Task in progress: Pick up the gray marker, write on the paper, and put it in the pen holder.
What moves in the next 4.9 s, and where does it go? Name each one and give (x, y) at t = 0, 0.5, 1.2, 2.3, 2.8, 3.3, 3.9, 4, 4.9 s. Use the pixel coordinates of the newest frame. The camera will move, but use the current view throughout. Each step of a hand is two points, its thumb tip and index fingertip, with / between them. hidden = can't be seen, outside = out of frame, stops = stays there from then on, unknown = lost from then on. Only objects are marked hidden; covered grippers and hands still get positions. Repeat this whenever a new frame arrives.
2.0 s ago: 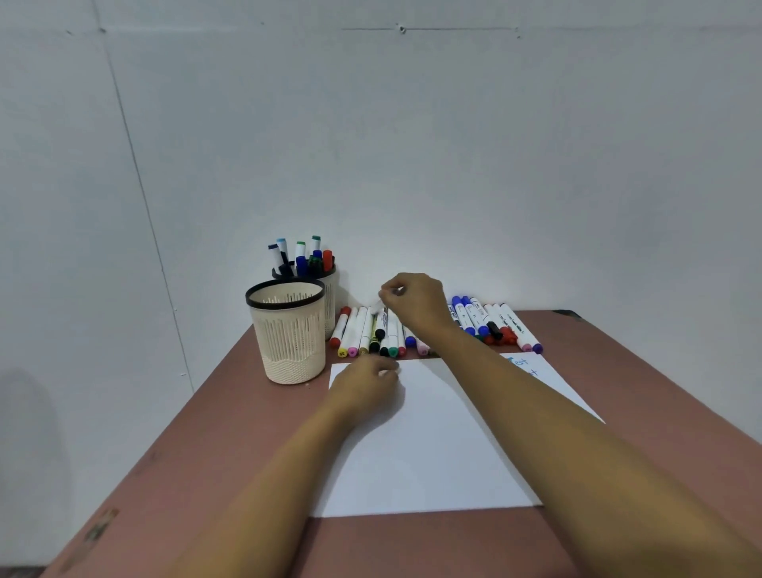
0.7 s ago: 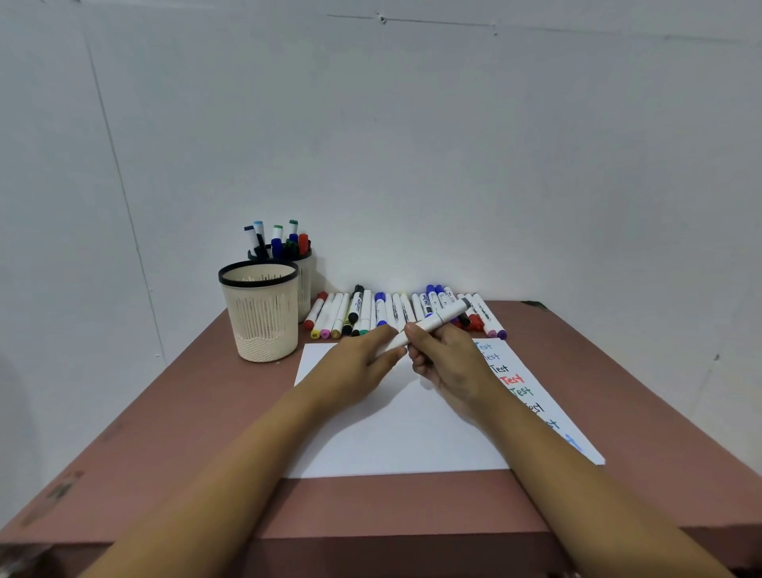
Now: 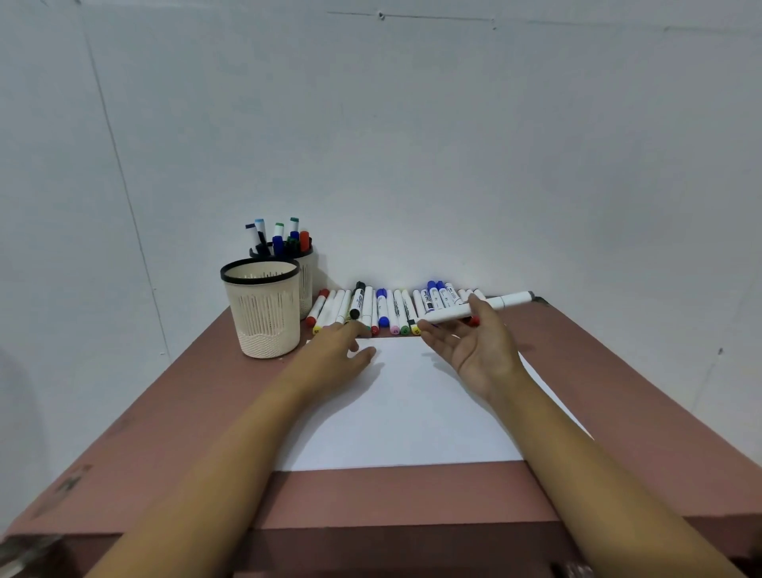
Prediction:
white marker with gray end: (479, 307) (543, 326) (564, 360) (564, 356) (570, 352) (565, 352) (568, 351) (574, 353) (582, 344)
left hand: (373, 345)/(371, 331) (370, 353)/(369, 344) (364, 366)/(357, 364) (366, 366)/(361, 362) (365, 367)/(363, 360) (365, 366)/(360, 363) (366, 367)/(366, 354) (367, 367)/(366, 355) (321, 359)/(344, 322)
right hand: (460, 295)/(442, 301) (487, 344)/(495, 350) (512, 377)/(525, 390) (519, 376)/(526, 388) (525, 370)/(531, 386) (524, 374)/(534, 388) (530, 369)/(541, 386) (533, 369)/(545, 388) (532, 347)/(536, 372)

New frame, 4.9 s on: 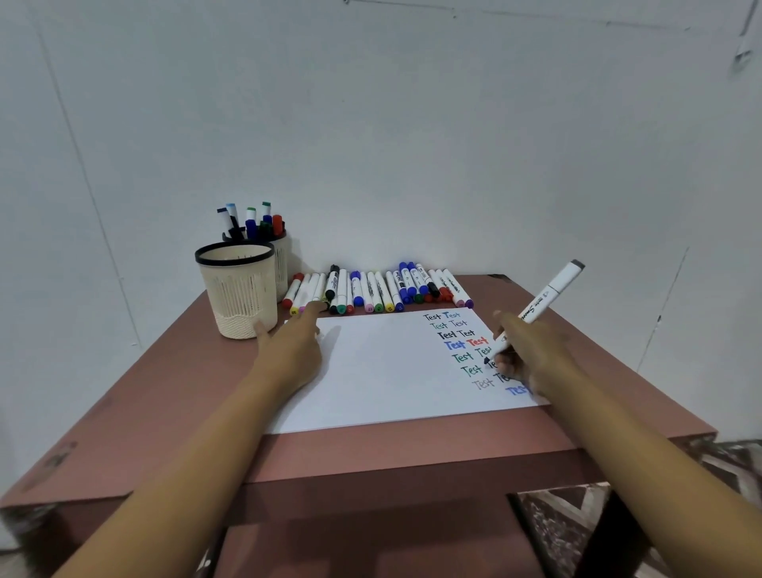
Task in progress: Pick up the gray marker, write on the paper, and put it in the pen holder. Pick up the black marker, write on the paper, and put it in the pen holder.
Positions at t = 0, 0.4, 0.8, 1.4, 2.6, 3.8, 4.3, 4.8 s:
white marker with gray end: (536, 309) (466, 265) (426, 283) (418, 285) (328, 279) (258, 201) (266, 208) (274, 216)
left hand: (300, 336)/(320, 301) (349, 321)/(348, 291) (363, 323)/(366, 300) (369, 311)/(376, 323) (308, 268)/(308, 270) (256, 187)/(258, 183) (262, 207)/(275, 204) (329, 242)/(338, 230)
right hand: (493, 315)/(497, 336) (422, 259)/(418, 286) (382, 286)/(386, 301) (368, 272)/(379, 303) (424, 287)/(409, 295) (371, 329)/(370, 318) (371, 330)/(370, 317) (376, 325)/(371, 325)

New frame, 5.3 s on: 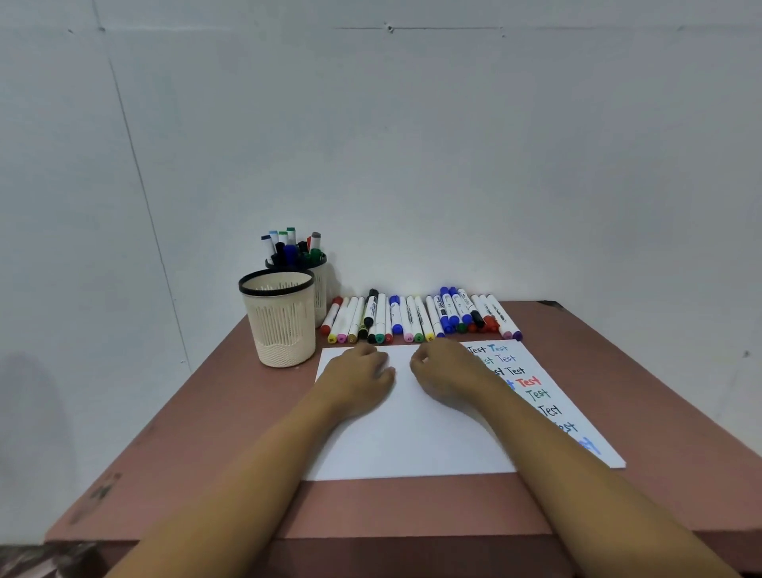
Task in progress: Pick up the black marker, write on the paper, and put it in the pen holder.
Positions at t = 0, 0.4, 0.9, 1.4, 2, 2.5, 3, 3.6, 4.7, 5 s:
white marker with black ends: (370, 307) (370, 307) (373, 313) (406, 305) (438, 334) (429, 331) (425, 325) (508, 324) (575, 387) (577, 388)
black marker cap: (368, 322) (368, 322) (371, 315) (374, 306) (395, 357) (390, 356) (379, 361) (368, 366) (364, 388) (364, 389)
left hand: (390, 365)/(382, 364) (390, 365)/(380, 372) (391, 364)/(381, 369) (375, 335)/(367, 314) (415, 351)/(399, 358) (420, 348)/(409, 365) (418, 345)/(417, 353) (373, 361)/(382, 349) (380, 380)/(388, 366) (380, 382)/(388, 367)
right hand: (417, 359)/(414, 372) (371, 305)/(381, 310) (371, 299)/(377, 306) (433, 298)/(436, 307) (422, 320)/(423, 339) (421, 319)/(416, 342) (420, 315)/(412, 329) (475, 334)/(482, 331) (536, 408)/(544, 412) (541, 407)/(546, 412)

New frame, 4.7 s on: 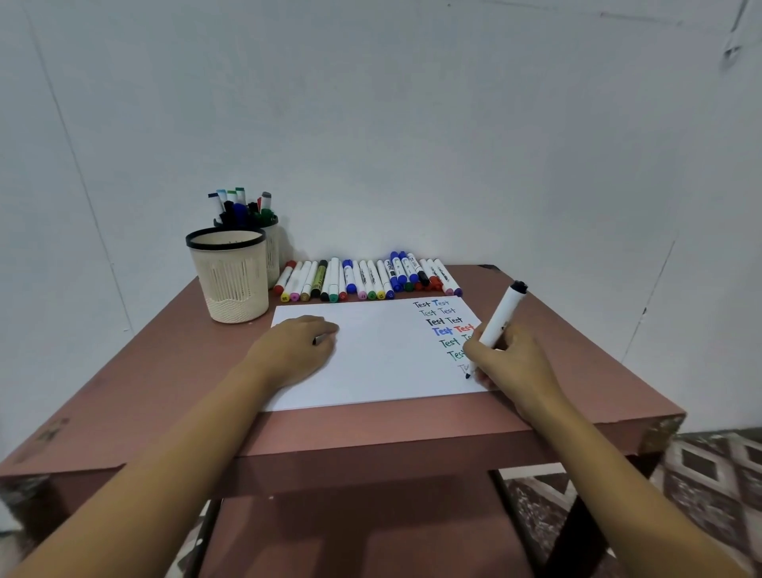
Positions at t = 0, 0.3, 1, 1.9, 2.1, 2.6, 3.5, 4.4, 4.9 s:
white marker with black ends: (498, 324) (499, 325) (501, 325) (502, 323) (516, 321) (510, 323) (505, 301) (406, 261) (395, 263)
black marker cap: (317, 340) (317, 341) (317, 341) (315, 341) (315, 341) (316, 341) hidden (346, 297) (353, 285)
left hand: (331, 329)/(339, 319) (331, 331)/(339, 320) (331, 331)/(339, 319) (331, 331)/(340, 319) (332, 330)/(339, 320) (332, 332)/(340, 320) (312, 307)/(306, 329) (357, 295)/(359, 268) (365, 287)/(364, 285)
right hand: (467, 344)/(472, 346) (471, 343)/(474, 346) (473, 337)/(479, 343) (475, 338)/(479, 346) (484, 333)/(497, 348) (483, 335)/(495, 348) (480, 322)/(486, 326) (387, 260)/(382, 272) (375, 260)/(377, 276)

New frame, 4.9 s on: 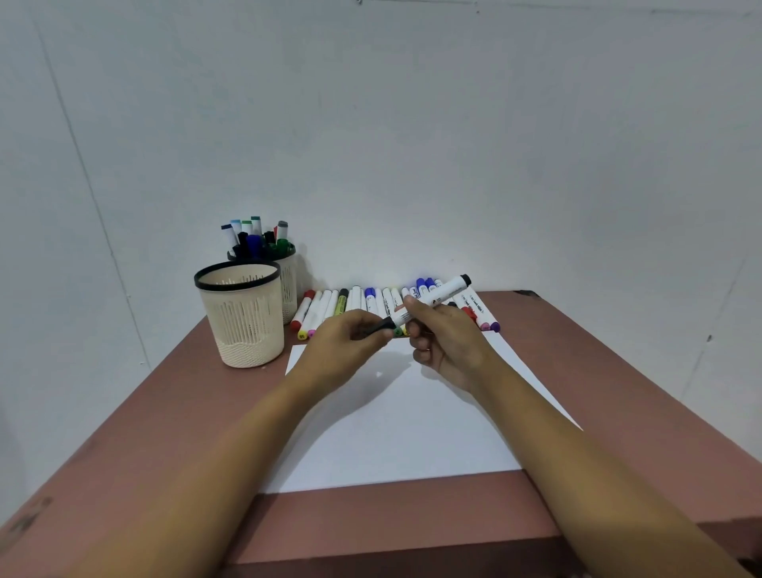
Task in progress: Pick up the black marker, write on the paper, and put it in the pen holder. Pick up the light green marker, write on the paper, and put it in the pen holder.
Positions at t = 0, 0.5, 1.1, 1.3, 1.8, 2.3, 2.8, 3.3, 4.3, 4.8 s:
white marker with black ends: (425, 301) (420, 297) (427, 309) (432, 309) (409, 303) (350, 280) (265, 214) (258, 245) hidden hidden
black marker cap: (376, 327) (383, 324) (389, 326) (392, 323) (365, 310) (326, 248) (242, 176) hidden hidden hidden
left hand: (390, 329)/(389, 326) (387, 324)/(399, 338) (401, 324)/(393, 328) (402, 312)/(400, 335) (384, 299)/(388, 311) (342, 245)/(331, 235) (251, 179)/(245, 166) (270, 225)/(266, 230) (358, 343)/(365, 331) (357, 357)/(350, 375)
right hand: (402, 298)/(404, 317) (396, 297)/(391, 315) (433, 288)/(445, 315) (440, 295)/(438, 309) (425, 276)/(421, 307) (394, 354)/(398, 339) (395, 351)/(396, 336) (395, 351)/(394, 334) (403, 348)/(401, 347) (374, 322)/(365, 314)

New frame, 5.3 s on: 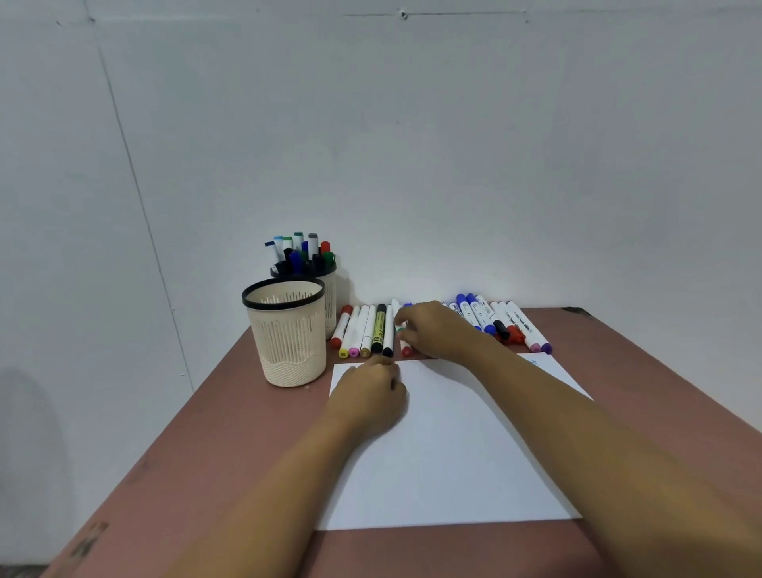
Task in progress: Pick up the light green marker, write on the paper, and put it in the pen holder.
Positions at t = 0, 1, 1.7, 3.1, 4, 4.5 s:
white marker with green end: (398, 323) (470, 339) (475, 338) (540, 325) (527, 338) (528, 336)
left hand: (392, 380)/(389, 392) (425, 351)/(421, 330) (437, 356)/(427, 371) (402, 372)/(412, 365) stops
right hand: (402, 328)/(395, 320) (497, 301)/(493, 328) (446, 328)/(446, 349) (493, 333)/(496, 342) (485, 351)/(496, 350) (484, 348)/(496, 350)

